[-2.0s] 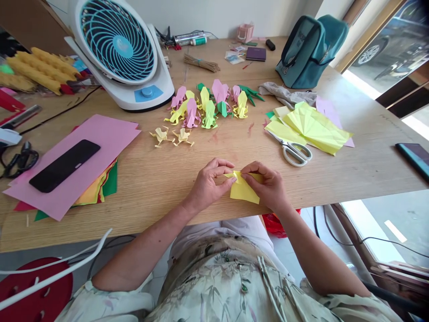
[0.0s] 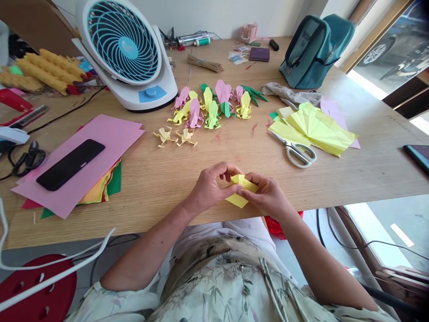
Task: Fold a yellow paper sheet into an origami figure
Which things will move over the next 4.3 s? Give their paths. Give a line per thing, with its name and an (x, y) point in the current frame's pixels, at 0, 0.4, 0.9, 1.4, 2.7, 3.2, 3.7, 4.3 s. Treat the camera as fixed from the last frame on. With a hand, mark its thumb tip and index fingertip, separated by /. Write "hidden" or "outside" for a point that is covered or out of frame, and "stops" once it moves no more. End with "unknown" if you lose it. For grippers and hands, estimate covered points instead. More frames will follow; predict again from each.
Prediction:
small yellow folded origami paper: (241, 191) (241, 188) (240, 188) (241, 187) (238, 192) (238, 196) (237, 199) (236, 193)
left hand: (240, 185)/(240, 178) (247, 191)/(244, 184) (245, 188)/(242, 183) (243, 184)/(239, 184) (239, 178)/(235, 187) (245, 189)/(236, 188) (240, 175)/(237, 183) (243, 186)/(235, 184)
right hand: (236, 191)/(236, 188) (239, 194)/(238, 191) (238, 191)/(239, 190) (238, 188)/(239, 189) (237, 191)/(245, 195) (233, 195)/(244, 199) (233, 197)/(240, 200) (235, 194)/(237, 194)

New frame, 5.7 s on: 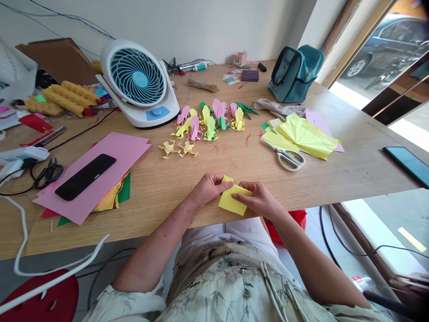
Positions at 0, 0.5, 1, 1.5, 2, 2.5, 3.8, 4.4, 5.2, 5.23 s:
small yellow folded origami paper: (234, 197) (232, 184) (242, 182) (238, 186) (236, 187) (234, 185) stops
left hand: (237, 185)/(230, 191) (229, 174)/(223, 179) (229, 182)/(229, 181) (224, 180)/(227, 182) (223, 181)/(226, 183) (212, 180)/(226, 179) (226, 191)/(229, 191) stops
right hand: (231, 196)/(237, 200) (237, 194)/(242, 198) (257, 186)/(253, 187) (251, 191)/(247, 194) (247, 193)/(245, 194) (245, 193)/(245, 195) (234, 194)/(232, 195) (246, 194)/(241, 192) stops

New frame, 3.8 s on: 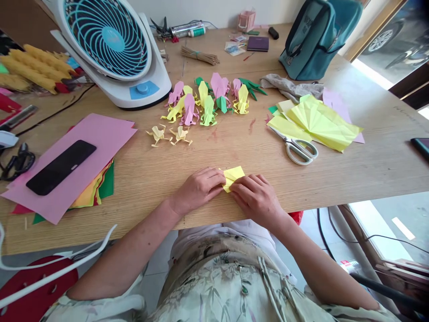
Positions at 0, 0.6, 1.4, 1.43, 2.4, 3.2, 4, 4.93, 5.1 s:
small yellow folded origami paper: (233, 177) (234, 179) (234, 178) (234, 178) (234, 177) (236, 178) (237, 179) (235, 183) (238, 185)
left hand: (223, 188)/(227, 188) (224, 186)/(225, 190) (224, 184)/(223, 188) (224, 184)/(223, 188) (225, 182)/(224, 185) (229, 184)/(228, 185) (230, 184)/(227, 183) (227, 194)/(232, 191) (230, 199)/(234, 191)
right hand: (233, 192)/(231, 193) (247, 192)/(241, 190) (246, 189)/(244, 190) (246, 188)/(244, 190) (245, 185)/(244, 188) (255, 193)/(239, 192) (248, 204)/(241, 190) (246, 212)/(241, 199) (241, 223)/(235, 211)

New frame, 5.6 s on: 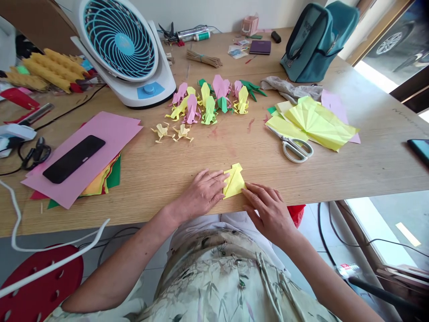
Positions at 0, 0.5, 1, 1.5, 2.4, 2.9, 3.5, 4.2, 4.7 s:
small yellow folded origami paper: (233, 182) (232, 190) (231, 197) (232, 190) (230, 188) (229, 187) (229, 188) (232, 187) (235, 187)
left hand: (223, 193)/(228, 187) (217, 199)/(228, 190) (218, 212)/(227, 198) (221, 200)/(228, 191) (215, 194)/(215, 196) (217, 192)/(213, 195) (216, 191)/(221, 187) (218, 202)/(233, 197) (216, 204)/(233, 196)
right hand: (246, 205)/(240, 191) (235, 217)/(232, 199) (234, 216)/(231, 208) (238, 205)/(231, 202) (235, 197)/(236, 201) (236, 193)/(236, 195) (238, 193)/(235, 193) (244, 192)/(236, 192) (249, 206)/(238, 198)

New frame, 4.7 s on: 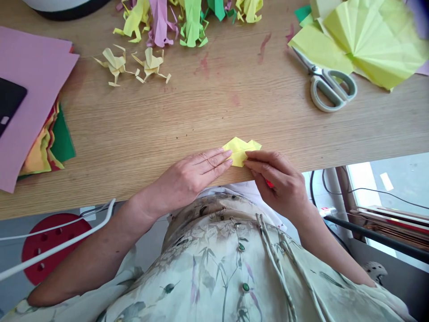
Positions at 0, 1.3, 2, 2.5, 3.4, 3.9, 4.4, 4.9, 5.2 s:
small yellow folded origami paper: (239, 151) (236, 147) (231, 153) (232, 153) (233, 151) (234, 157) (235, 174) (231, 151) (228, 110)
left hand: (212, 174)/(235, 164) (224, 204)/(234, 162) (212, 196)/(216, 156) (214, 192)/(213, 157) (238, 191)/(230, 149) (236, 196)/(231, 157) (198, 185)/(199, 180) (240, 150)/(240, 154) (234, 110)/(232, 115)
right hand: (256, 175)/(242, 167) (228, 194)/(231, 155) (229, 187)/(230, 152) (230, 186)/(231, 152) (232, 185)/(232, 149) (239, 189)/(237, 158) (250, 184)/(238, 176) (254, 162)/(232, 155) (248, 118)/(243, 106)

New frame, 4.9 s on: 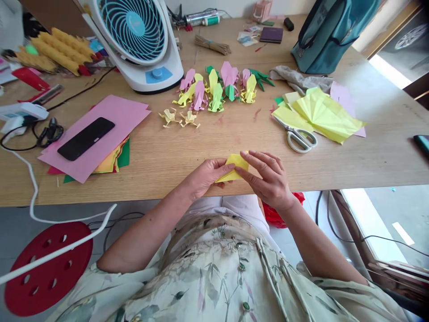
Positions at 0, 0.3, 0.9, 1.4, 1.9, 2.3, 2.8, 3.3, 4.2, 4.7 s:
small yellow folded origami paper: (234, 167) (233, 144) (226, 131) (222, 128) (222, 134) (220, 132) (223, 126) (224, 129) (224, 130) (223, 133)
left hand: (238, 164)/(239, 171) (236, 144)/(235, 147) (234, 139)/(231, 138) (231, 133)/(226, 135) (232, 134)/(226, 136) (229, 128)/(223, 134) (226, 125)/(222, 133) (228, 129)/(225, 133) (224, 123)/(221, 123) (228, 130)/(222, 130)
right hand: (249, 177)/(234, 170) (243, 148)/(241, 143) (225, 133)/(236, 140) (225, 137)/(231, 145) (223, 143)/(232, 151) (222, 150)/(231, 155) (226, 135)/(231, 145) (230, 132)/(232, 131) (232, 129)/(233, 122) (227, 134)/(233, 136)

